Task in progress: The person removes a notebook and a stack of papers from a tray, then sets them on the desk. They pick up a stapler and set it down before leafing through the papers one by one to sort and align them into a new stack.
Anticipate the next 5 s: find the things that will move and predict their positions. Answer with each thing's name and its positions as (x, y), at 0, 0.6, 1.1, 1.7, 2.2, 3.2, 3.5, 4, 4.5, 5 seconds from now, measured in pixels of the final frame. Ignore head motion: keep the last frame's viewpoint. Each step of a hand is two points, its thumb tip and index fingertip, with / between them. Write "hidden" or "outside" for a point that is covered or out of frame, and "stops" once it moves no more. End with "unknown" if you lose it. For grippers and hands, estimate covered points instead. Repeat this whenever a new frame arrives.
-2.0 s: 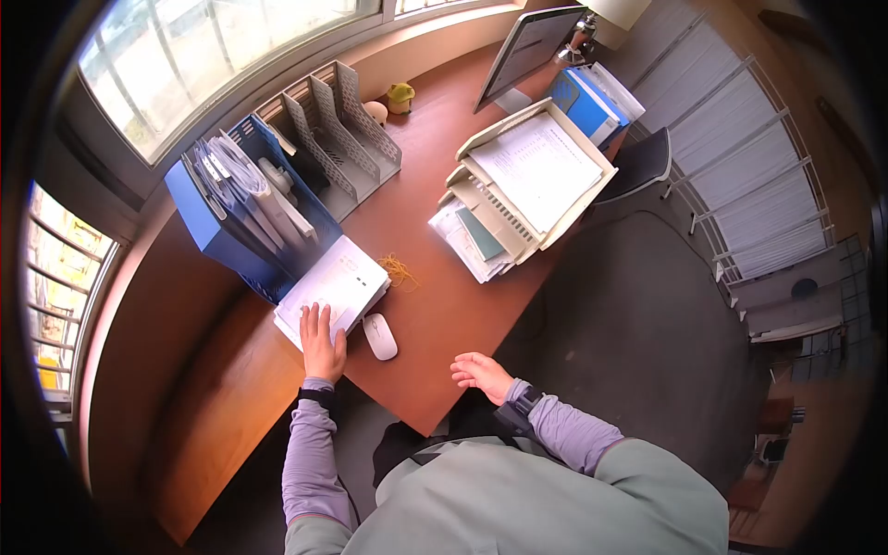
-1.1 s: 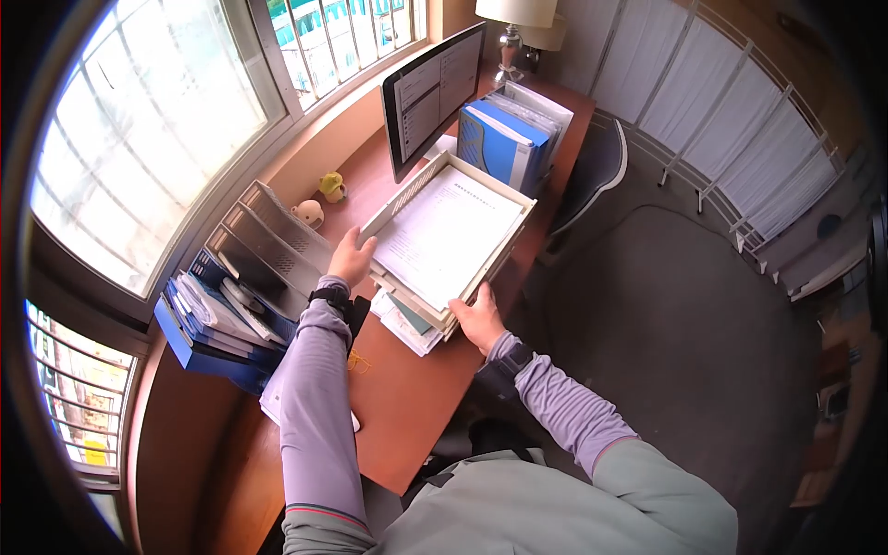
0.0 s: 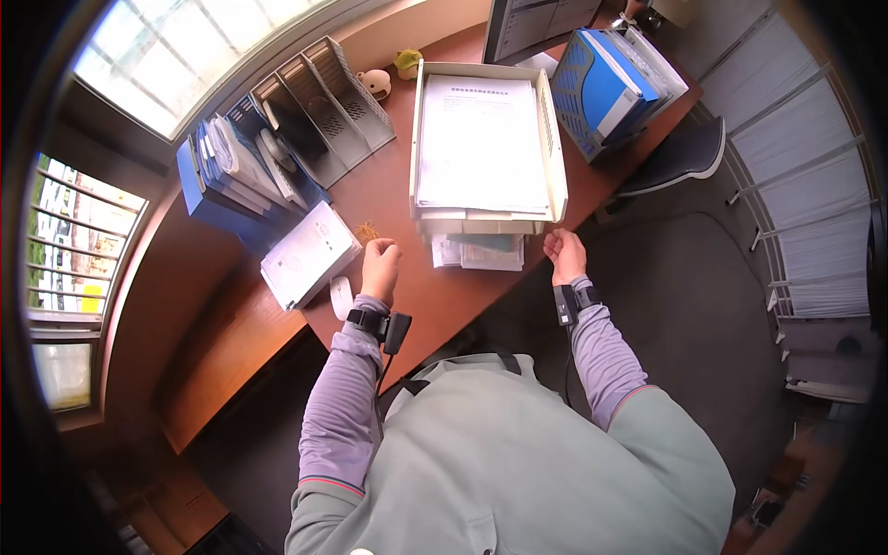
gray-green notebook: (486, 244) (486, 244) (491, 247) (482, 284) (392, 298) (310, 241) (310, 249) stops
left hand: (400, 249)/(397, 240) (442, 240)/(425, 241) (460, 237)/(449, 239) (447, 316)/(440, 313) (353, 328)/(354, 315) (306, 272)/(294, 252) (421, 280)/(407, 261) (440, 257)/(421, 249) (439, 243)/(431, 253) (441, 236)/(447, 244)
right hand: (564, 227)/(554, 227) (512, 256)/(521, 256) (507, 256)/(514, 250) (505, 296)/(493, 287) (416, 327)/(406, 317) (509, 257)/(517, 265) (508, 247)/(506, 251) (507, 251)/(509, 249) (504, 264)/(505, 257) (512, 246)/(508, 242)

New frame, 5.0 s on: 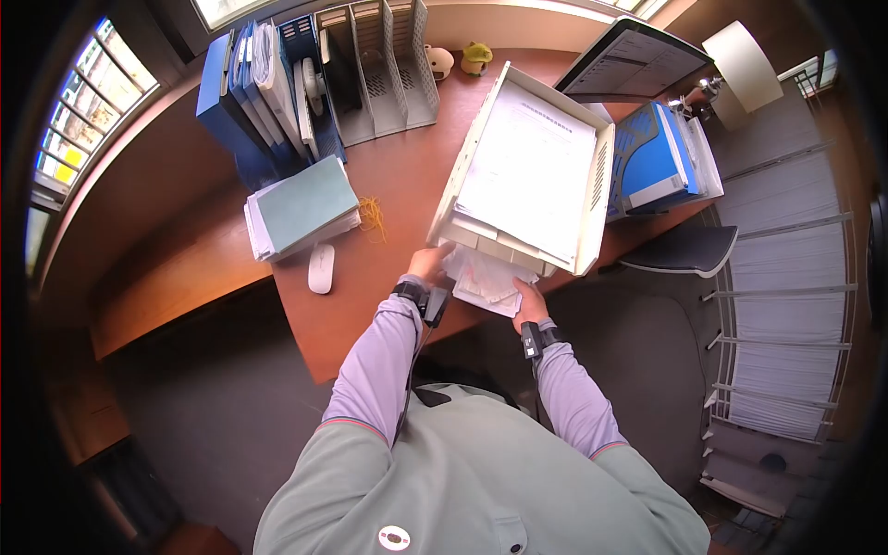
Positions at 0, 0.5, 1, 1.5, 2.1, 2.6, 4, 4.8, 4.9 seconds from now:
stack of loose papers and receipts: (486, 279) (480, 281) (487, 279) (490, 280) (480, 298) (474, 298) (403, 314) (384, 302) (384, 302)
left hand: (449, 242)/(449, 251) (468, 246)/(466, 246) (474, 243)/(468, 239) (473, 243)/(463, 232) (460, 296)/(444, 284) (453, 282)/(438, 275) (384, 314)/(387, 305) (365, 308)/(370, 273) (366, 298)/(370, 264)
right hand: (515, 278)/(510, 272) (509, 274)/(501, 270) (510, 278)/(503, 270) (512, 274)/(504, 268) (500, 324)/(498, 305) (500, 298)/(502, 294) (416, 346)/(413, 332) (492, 252)/(500, 243) (490, 248)/(496, 237)

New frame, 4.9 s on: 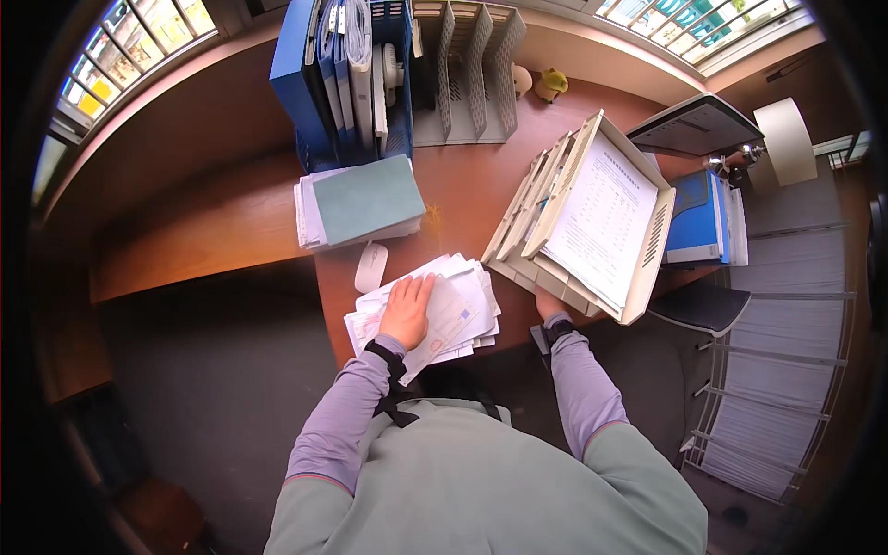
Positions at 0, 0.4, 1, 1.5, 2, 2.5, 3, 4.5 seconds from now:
left hand: (419, 310)/(430, 278) (426, 311)/(434, 282) (439, 314)/(447, 289) stops
right hand: (536, 277)/(542, 267) (520, 277)/(533, 264) (532, 290)/(541, 274) (533, 288)/(546, 277) (532, 271)/(543, 259) (508, 251)/(518, 239) (520, 267)/(529, 254) (471, 267)/(463, 257)

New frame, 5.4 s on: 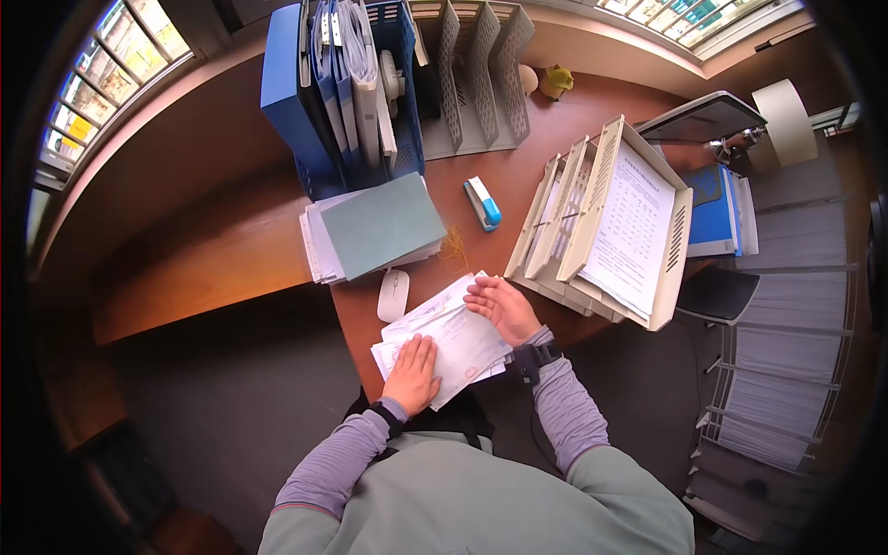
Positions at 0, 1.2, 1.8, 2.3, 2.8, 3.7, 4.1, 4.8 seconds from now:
white printed document: hidden hidden (536, 284) (538, 328) (538, 329) (517, 357) (518, 372) (525, 374)
left hand: (439, 380)/(433, 346) (429, 377)/(436, 346) (442, 378)/(441, 348) (448, 375)/(445, 344) (450, 377)/(446, 347) (478, 376)/(473, 371) (488, 341)/(485, 333) (477, 321)/(487, 324)
right hand: (489, 290)/(478, 283) (592, 290)/(585, 277) (571, 289)/(566, 295) (576, 368)/(558, 365) (560, 363)/(555, 359) (532, 391)/(521, 382) (555, 417)/(547, 404) (554, 401)/(544, 389)

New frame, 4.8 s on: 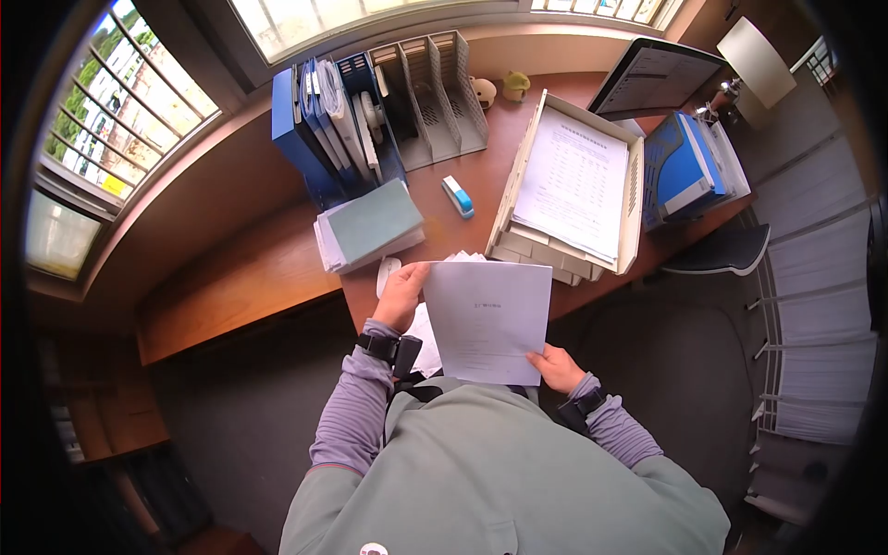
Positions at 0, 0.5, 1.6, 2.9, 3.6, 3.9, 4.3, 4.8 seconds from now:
white printed document: (487, 321) (498, 318) (524, 391) (516, 301) (588, 240) (581, 184) (570, 185) (570, 185)
left hand: (424, 263)/(439, 270) (445, 279)/(446, 286) (483, 449)/(476, 441) (456, 265)/(469, 275) (460, 332)/(466, 312) (455, 343)/(464, 312) (453, 343)/(462, 314) (449, 341)/(444, 305)
right hand: (529, 355)/(521, 346) (536, 347)/(526, 340) (538, 364)/(528, 348) (559, 336)/(548, 329) (631, 288)/(619, 269) (624, 209)/(617, 196) (538, 326)/(541, 323) (498, 345)/(497, 349)

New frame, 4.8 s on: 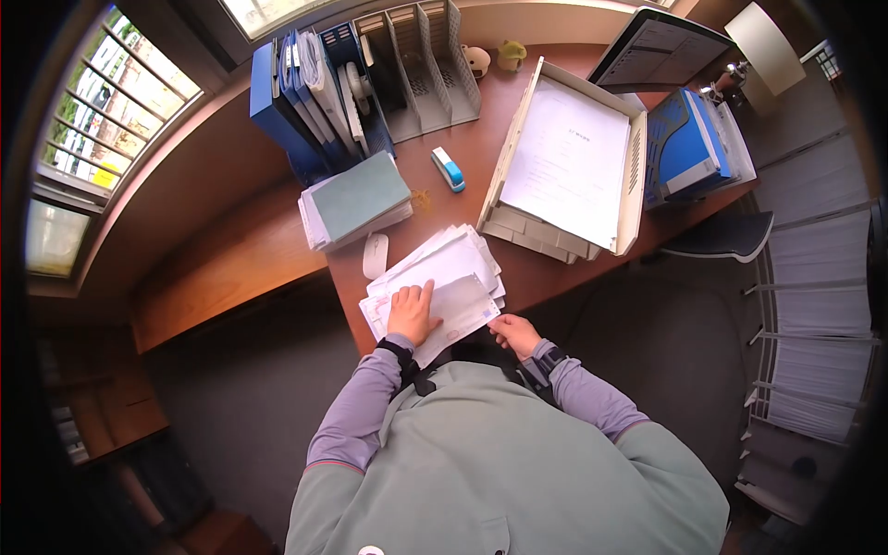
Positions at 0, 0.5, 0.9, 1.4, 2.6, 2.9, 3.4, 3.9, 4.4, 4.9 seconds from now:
small bunch of thin receipts: (457, 312) (460, 319) (464, 320) (466, 300) (474, 310) (477, 314) (471, 303) (470, 307) (466, 303) (487, 300)
left hand: (438, 321)/(432, 284) (435, 306)/(433, 303) (444, 306)/(441, 301) (422, 286)/(416, 265) (450, 300)/(449, 298) (456, 311)/(453, 310) (446, 293)/(435, 274) (449, 297)/(442, 296) (444, 288)/(437, 294) (421, 276)/(411, 265)
right hand: (489, 325)/(488, 330) (484, 320)/(495, 316) (485, 313)/(483, 312) (484, 305)/(481, 305) (486, 309)/(481, 305) (488, 310)/(483, 307) (487, 309)/(482, 304) (491, 313)/(484, 308) (487, 307)/(479, 303) (508, 306)/(503, 299)

